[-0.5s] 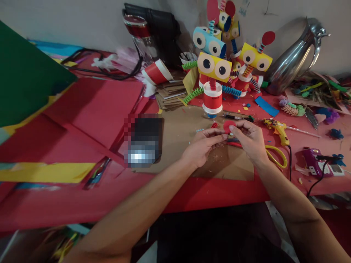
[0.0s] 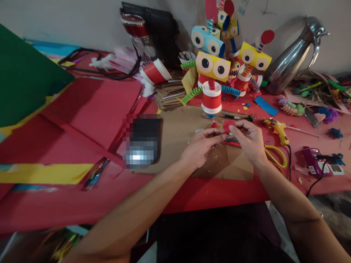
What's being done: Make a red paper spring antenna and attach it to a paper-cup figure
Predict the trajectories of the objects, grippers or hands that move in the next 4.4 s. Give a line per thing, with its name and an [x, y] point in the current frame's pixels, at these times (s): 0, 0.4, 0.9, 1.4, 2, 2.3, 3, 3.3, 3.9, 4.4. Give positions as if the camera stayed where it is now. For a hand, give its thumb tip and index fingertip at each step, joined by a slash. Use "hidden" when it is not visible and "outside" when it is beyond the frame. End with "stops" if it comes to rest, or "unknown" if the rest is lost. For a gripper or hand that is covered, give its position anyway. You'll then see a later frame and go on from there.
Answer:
red paper spring: [228, 135] [228, 135] [229, 135] [228, 134] [228, 135] [229, 135] [221, 129] [219, 125] [214, 122] [211, 124]
red paper circle: [229, 126] [229, 126] [229, 127] [230, 126] [229, 127] [229, 127] [218, 119] [213, 115] [205, 112] [201, 113]
yellow hot glue gun: [280, 129] [280, 129] [280, 129] [280, 129] [280, 129] [280, 129] [280, 129] [280, 129] [295, 124] [251, 144]
left hand: [229, 136]/[226, 134] [230, 137]/[226, 135] [232, 137]/[226, 134] [231, 138]/[226, 134] [231, 138]/[226, 135] [232, 138]/[226, 135] [224, 129]/[218, 127] [220, 127]/[215, 123] [213, 122]/[211, 121] [208, 121]/[206, 120]
right hand: [229, 127]/[230, 130] [229, 127]/[230, 129] [228, 129]/[228, 130] [228, 128]/[229, 130] [228, 128]/[229, 130] [227, 129]/[226, 129] [278, 123]/[281, 124] [276, 137]/[283, 133] [284, 130]/[281, 129] [242, 150]/[234, 150]

